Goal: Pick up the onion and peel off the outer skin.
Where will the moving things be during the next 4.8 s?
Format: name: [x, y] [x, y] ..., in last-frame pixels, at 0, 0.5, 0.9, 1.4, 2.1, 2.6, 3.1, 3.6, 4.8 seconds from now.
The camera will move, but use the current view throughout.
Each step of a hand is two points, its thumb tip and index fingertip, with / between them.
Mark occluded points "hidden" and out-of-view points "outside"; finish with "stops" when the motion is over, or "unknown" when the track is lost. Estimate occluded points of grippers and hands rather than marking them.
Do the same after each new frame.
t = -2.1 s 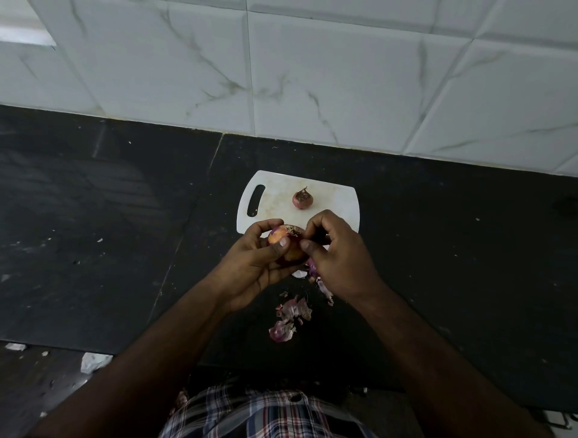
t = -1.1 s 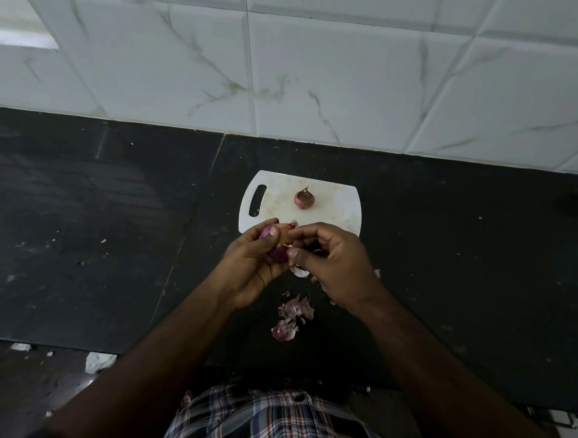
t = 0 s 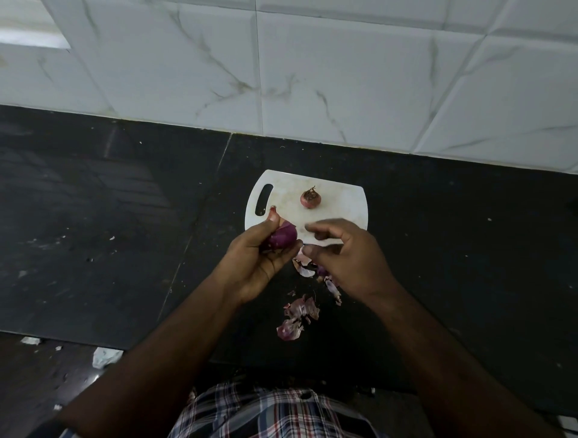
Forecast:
large red onion: [281, 236] [275, 229] [270, 229] [281, 239] [283, 239] [284, 237] [289, 237] [288, 239] [297, 238]
left hand: [280, 217]/[289, 223] [271, 209]/[283, 218] [263, 205]/[279, 219] [276, 211]/[302, 232] [280, 214]/[302, 236] [282, 212]/[304, 236] [291, 241]/[298, 212] [291, 257]/[293, 217] [307, 265]/[304, 214]
right hand: [304, 247]/[304, 224] [284, 257]/[279, 245] [310, 255]/[307, 248] [282, 254]/[288, 225] [285, 254]/[299, 232] [287, 253]/[303, 232] [297, 243]/[299, 219] [308, 241]/[303, 224] [310, 230]/[309, 215]

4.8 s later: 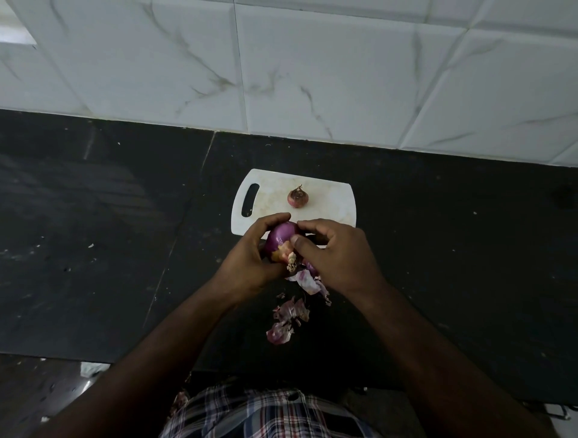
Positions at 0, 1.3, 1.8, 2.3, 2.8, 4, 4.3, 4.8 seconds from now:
large red onion: [283, 242] [286, 248] [287, 251] [285, 254] [283, 257] [285, 253] [287, 254] [283, 241]
left hand: [294, 270]/[290, 216] [287, 272]/[291, 225] [272, 270]/[292, 231] [262, 274]/[287, 234] [269, 269]/[288, 237] [272, 263]/[288, 233] [267, 269]/[290, 235] [266, 252]/[286, 222]
right hand: [296, 234]/[295, 218] [315, 231]/[308, 216] [312, 224]/[301, 221] [306, 239]/[306, 233] [291, 241]/[290, 235] [302, 237]/[295, 231] [310, 241]/[303, 230] [317, 255]/[300, 244]

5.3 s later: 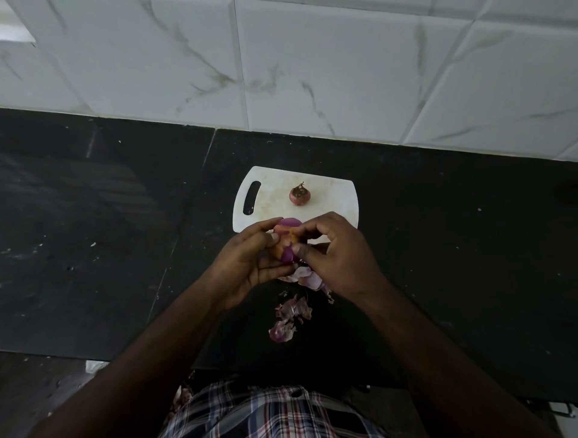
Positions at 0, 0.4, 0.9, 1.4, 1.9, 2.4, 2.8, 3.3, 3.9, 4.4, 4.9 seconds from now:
large red onion: [288, 239] [290, 234] [290, 234] [290, 239] [287, 246] [287, 251] [286, 254] [268, 240] [270, 245] [279, 248] [277, 245]
left hand: [278, 239]/[288, 225] [292, 252]/[284, 217] [294, 255]/[284, 217] [287, 246]/[284, 222] [283, 246]/[284, 229] [281, 236]/[289, 233] [283, 234]/[290, 234] [256, 219]/[270, 232] [253, 224]/[271, 238] [273, 231]/[287, 241] [277, 232]/[291, 242]
right hand: [295, 246]/[296, 231] [297, 235]/[307, 228] [299, 237]/[307, 228] [305, 249]/[300, 228] [300, 257]/[296, 243] [295, 272]/[299, 251] [300, 261]/[296, 241] [313, 254]/[309, 250] [303, 255]/[294, 253] [292, 248]/[302, 243] [296, 245]/[300, 237]

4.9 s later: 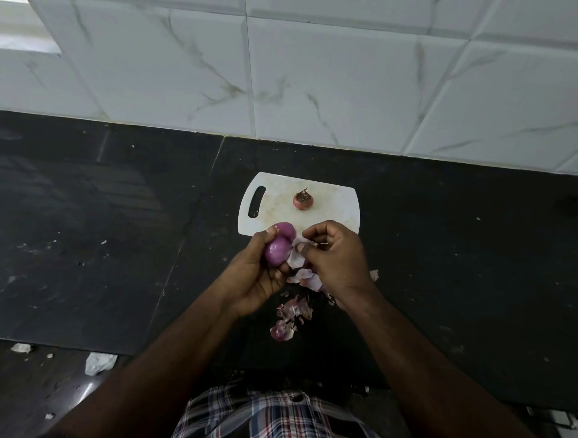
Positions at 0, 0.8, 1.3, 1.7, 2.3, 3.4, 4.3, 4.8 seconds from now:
large red onion: [280, 244] [278, 237] [284, 237] [285, 237] [289, 238] [286, 245] [285, 233] [284, 234]
left hand: [280, 231]/[293, 241] [272, 221]/[294, 239] [280, 218]/[298, 232] [286, 224]/[298, 234] [297, 238]/[297, 225] [293, 265]/[292, 230] [288, 233]/[289, 220] [286, 234]/[288, 219]
right hand: [299, 244]/[302, 237] [288, 240]/[290, 233] [294, 233]/[298, 234] [302, 241]/[303, 231] [303, 246]/[301, 245] [302, 233]/[300, 233] [313, 227]/[312, 230] [305, 229]/[304, 219]

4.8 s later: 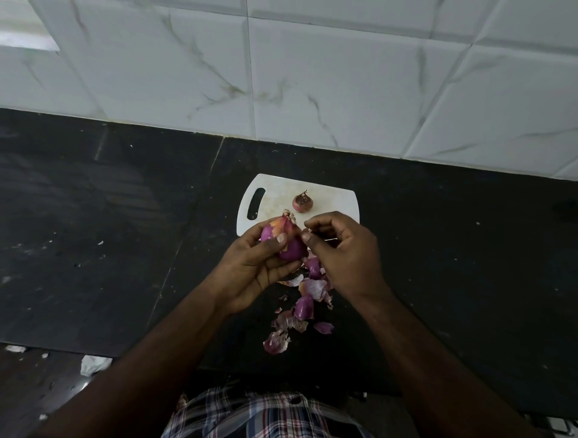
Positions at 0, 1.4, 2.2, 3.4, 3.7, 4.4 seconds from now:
large red onion: [284, 238] [281, 242] [283, 238] [281, 223] [286, 223] [263, 213]
left hand: [285, 239]/[288, 224] [282, 246]/[285, 221] [286, 249]/[280, 223] [283, 234]/[277, 215] [274, 225]/[288, 222] [249, 212]/[268, 211]
right hand: [305, 234]/[304, 224] [290, 252]/[296, 249] [304, 244]/[303, 245] [305, 247]/[304, 234] [312, 249]/[312, 235] [324, 254]/[312, 247]

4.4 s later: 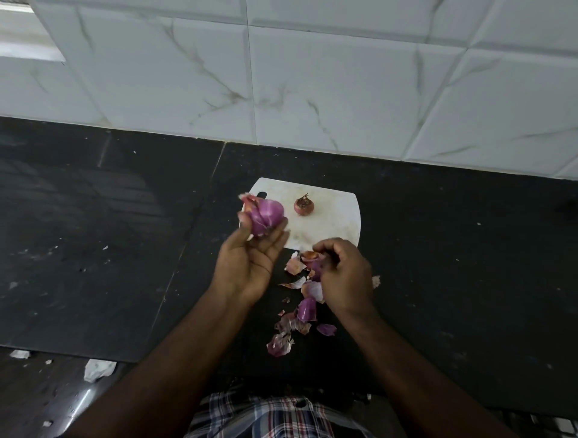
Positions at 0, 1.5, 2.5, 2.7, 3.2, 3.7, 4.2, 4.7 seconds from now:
large red onion: [265, 216] [282, 257] stops
left hand: [251, 215]/[270, 214] [273, 219]/[298, 244] [282, 221]/[301, 249] [278, 220]/[302, 252] [282, 216]/[305, 251] [283, 216]/[306, 248] [286, 218]/[307, 250] [280, 216]/[308, 247]
right hand: [325, 256]/[314, 249] [303, 252]/[295, 238] [296, 246]/[293, 232] [302, 238]/[294, 226] [303, 247]/[299, 239] [303, 251]/[296, 241] stops

